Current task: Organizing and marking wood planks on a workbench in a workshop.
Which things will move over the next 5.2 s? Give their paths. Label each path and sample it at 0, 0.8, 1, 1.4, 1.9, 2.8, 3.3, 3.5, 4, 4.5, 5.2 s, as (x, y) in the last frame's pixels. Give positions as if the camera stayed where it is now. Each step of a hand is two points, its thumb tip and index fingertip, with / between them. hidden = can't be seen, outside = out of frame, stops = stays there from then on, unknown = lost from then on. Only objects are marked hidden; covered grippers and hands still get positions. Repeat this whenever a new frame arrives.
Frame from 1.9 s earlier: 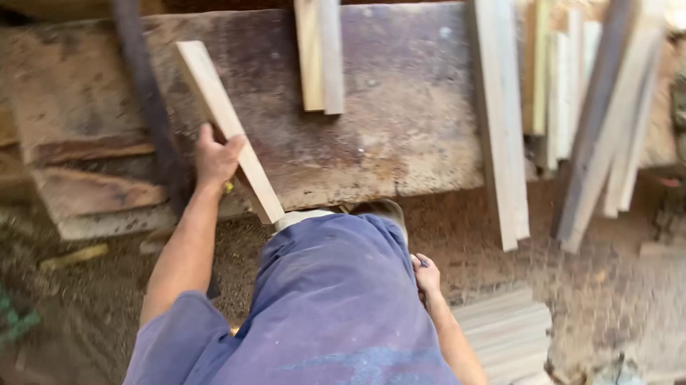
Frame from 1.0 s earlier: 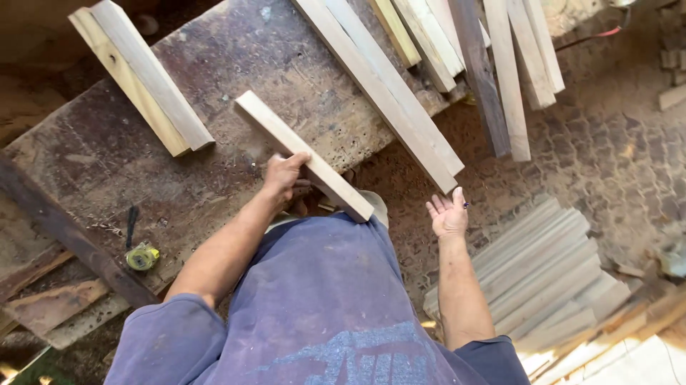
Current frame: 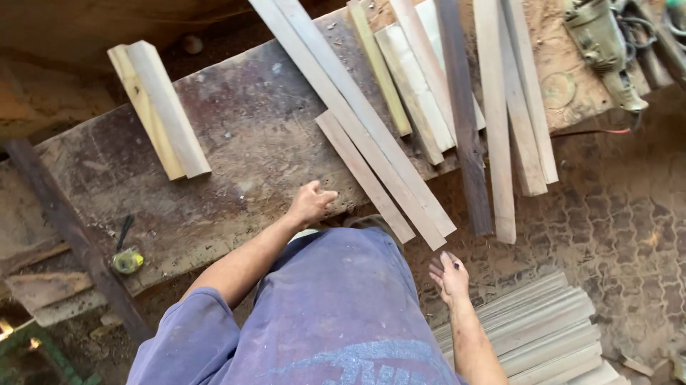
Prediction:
short pinkish-brown plank: (366, 176) (366, 176) (366, 176) (363, 189) (367, 174) (373, 192) (359, 201) (359, 201) (359, 201) (354, 197) (353, 195)
long pale beige plank: (341, 112) (341, 112) (341, 112) (341, 112) (341, 112) (341, 112) (329, 107) (336, 112) (349, 124) (346, 118) (346, 118)
long pale grey-white plank: (356, 103) (356, 103) (356, 103) (356, 103) (356, 103) (356, 103) (343, 96) (353, 103) (366, 115) (364, 106) (364, 106)
blue ballpoint pen: (454, 264) (396, 254) (401, 240) (419, 256) (424, 254) (432, 250) (430, 250) (421, 256) (431, 250) (411, 262) (400, 264)
left hand: (341, 198)/(328, 198) (257, 218)/(246, 222) (222, 227)/(211, 231) (236, 246)/(228, 253) (222, 231)/(218, 235) (230, 237)/(231, 245) (233, 240)/(236, 247) (235, 237)/(237, 244) (272, 222)/(264, 228) (317, 217)/(307, 218) (309, 223)/(304, 227)
right hand: (444, 252)/(448, 252) (386, 246)/(394, 246) (397, 225)/(398, 226) (416, 236)/(408, 238) (420, 224)/(435, 228) (424, 237)/(446, 239) (402, 250)/(437, 231) (393, 257)/(424, 238) (426, 246)/(423, 246) (403, 249)/(407, 247) (390, 253)/(388, 253)

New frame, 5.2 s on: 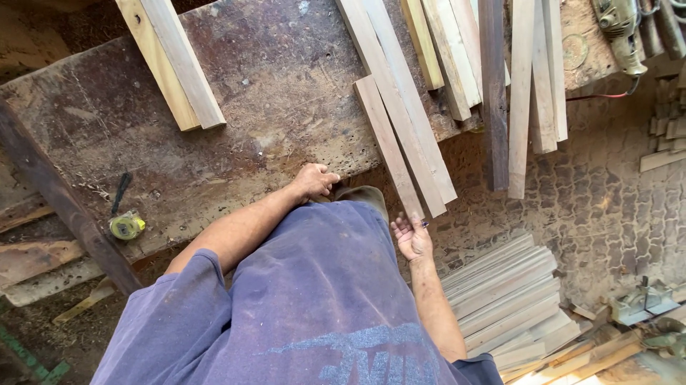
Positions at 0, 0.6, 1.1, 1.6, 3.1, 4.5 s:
short pinkish-brown plank: (390, 150) (363, 149) (341, 128) (279, 144) (196, 88) (196, 88)
short yellowish wood block: (155, 59) (155, 59) (128, 61) (94, 115) outside outside
short greyish wood block: (180, 56) (180, 56) (146, 54) (100, 103) hidden outside
short whitish plank: hidden hidden hidden hidden (357, 99) (400, 126)
blue ballpoint pen: (423, 225) (400, 224) (366, 145) (293, 140) (387, 227) (388, 224)
left hand: (336, 178)/(329, 182) (342, 162)/(333, 162) (173, 73)/(141, 59) (144, 129)/(121, 128) (336, 181)/(322, 179) (392, 113)/(382, 112)
right hand: (414, 214)/(410, 214) (371, 216)/(406, 209) (344, 151)/(365, 126) (280, 159)/(283, 131) (378, 228)/(384, 217) (386, 220)/(388, 223)

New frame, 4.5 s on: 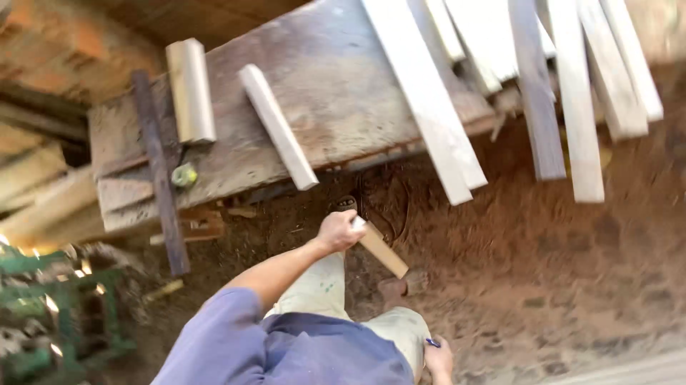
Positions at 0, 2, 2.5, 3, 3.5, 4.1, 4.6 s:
short pinkish-brown plank: (279, 126) (342, 100) (338, 98) (333, 95) (328, 92) stops
short whitish plank: (377, 246) (210, 161) stops
medium-length light tan plank: (298, 227) (298, 227) outside outside outside outside outside
blue ballpoint pen: (433, 343) outside outside outside outside (623, 127) outside
left hand: (364, 228)/(351, 227) (372, 115)/(348, 98) unknown
right hand: (426, 340)/(436, 338) outside outside outside (666, 126)/(651, 121) (570, 122)/(590, 79) outside

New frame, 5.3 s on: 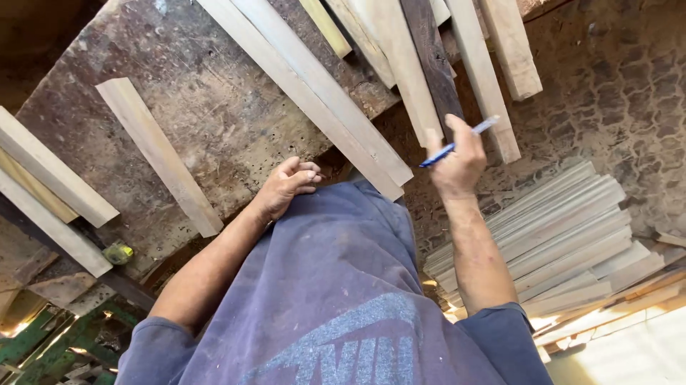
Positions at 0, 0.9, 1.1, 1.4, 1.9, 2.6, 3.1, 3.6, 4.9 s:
medium-length light tan plank: (405, 53) (356, 18) (362, 15) (365, 14) (357, 2) outside outside stops
long grey-brown plank: (508, 32) (508, 32) (508, 32) (508, 32) (508, 32) (508, 32) outside outside outside
blue ballpoint pen: (459, 142) (442, 111) (452, 101) (432, 107) (432, 99) (537, 30) (512, 79) (516, 84) (510, 78)
left hand: (313, 173)/(304, 172) (278, 200)/(273, 200) (269, 200)/(264, 201) (271, 194)/(263, 197) (255, 186)/(252, 194) (246, 183)/(247, 193) (247, 184)/(247, 193) (244, 176)/(249, 183) (241, 177)/(246, 185)
right hand: (427, 128)/(444, 118) (424, 115)/(435, 81) (437, 107)/(446, 71) (418, 111)/(423, 81) (412, 102)/(427, 74) (506, 40)/(525, 17) (479, 81)/(504, 60) (485, 84)/(508, 66) (486, 80)/(505, 61)

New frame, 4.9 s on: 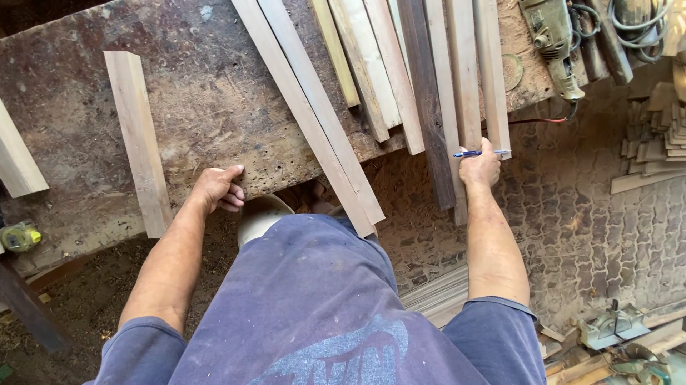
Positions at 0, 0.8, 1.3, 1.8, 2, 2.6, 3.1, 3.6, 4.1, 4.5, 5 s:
long pale beige plank: (295, 96) (295, 96) (295, 96) (295, 96) (295, 96) (295, 96) (295, 96) (299, 23) (310, 35) (309, 38) (299, 32)
long pale grey-white plank: (312, 88) (312, 88) (312, 88) (312, 88) (312, 88) (312, 88) (312, 88) (311, 14) (318, 24) (319, 28) (306, 20)
long grey-brown plank: (464, 66) (468, 64) (473, 64) (485, 64) (470, 46) (300, 33) (84, 18) (160, 154) (160, 151) (155, 145) (149, 141)
blue ballpoint pen: (480, 153) (478, 154) (480, 154) (472, 160) (447, 183) (358, 228) (345, 204) (389, 164) (397, 148) stops
left hand: (239, 167)/(238, 177) (236, 163)/(234, 173) (236, 161)/(233, 171) (242, 156)/(239, 166) (252, 159)/(250, 168) (282, 51)/(331, 64) (109, 11)/outside (181, 172)/(164, 154) (187, 161)/(178, 142) (179, 156)/(172, 136) (180, 151)/(171, 135)
right hand: (464, 149)/(478, 140) (459, 149)/(476, 139) (459, 151)/(470, 143) (448, 151)/(452, 148) (425, 173)/(439, 164) (329, 239)/(347, 195) (321, 213)/(335, 184) (360, 164)/(388, 142) (376, 157)/(397, 128) (382, 158)/(403, 129) (372, 157)/(401, 127)

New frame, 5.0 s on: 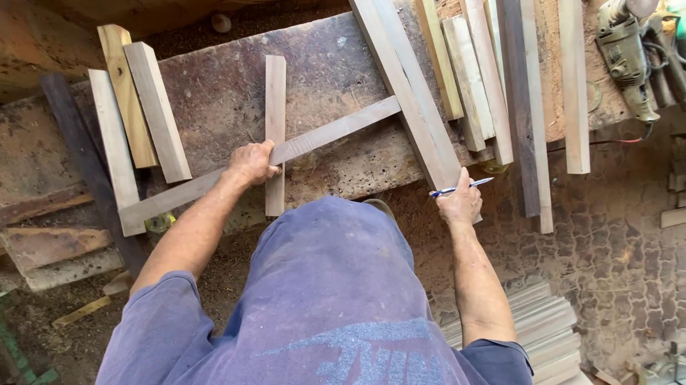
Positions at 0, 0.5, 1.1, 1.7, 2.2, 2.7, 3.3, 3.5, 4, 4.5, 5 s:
short pinkish-brown plank: (275, 135) (275, 135) (275, 135) (275, 135) (275, 135) (286, 92) (305, 127) stops
long pale beige plank: (399, 86) (397, 96) (399, 81) (399, 81) (399, 81) (399, 81) (381, 68) (378, 66) (426, 65) (434, 73) (411, 57)
long pale grey-white plank: (416, 78) (413, 89) (416, 70) (416, 70) (416, 70) (416, 70) (396, 60) (392, 61) (428, 69) (432, 81) (414, 68)
long grey-brown plank: (263, 159) (243, 151) (232, 148) (229, 158) (191, 166) (203, 164) (214, 150) (212, 121) stops
blue ballpoint pen: (461, 187) (474, 224) (475, 237) (426, 170) (294, 154) (299, 137) (452, 214) (440, 214) (458, 200) (464, 204) (442, 175)
left hand: (273, 171)/(267, 157) (244, 167)/(235, 153) (263, 178)/(245, 173) (221, 164)/(195, 158) (208, 189)/(178, 182) (213, 181)/(188, 180) (241, 140)/(221, 135) (339, 90)/(325, 91) (427, 65)/(396, 59) (424, 48)/(411, 49) (336, 140)/(323, 136)
right hand: (434, 194)/(463, 170) (443, 224)/(477, 205) (470, 223)/(473, 230) (397, 173)/(419, 153) (276, 169)/(282, 129) (292, 147)/(299, 111) (443, 202)/(463, 212) (432, 202)/(453, 210) (450, 189)/(467, 192) (462, 192)/(474, 197) (446, 163)/(442, 170)

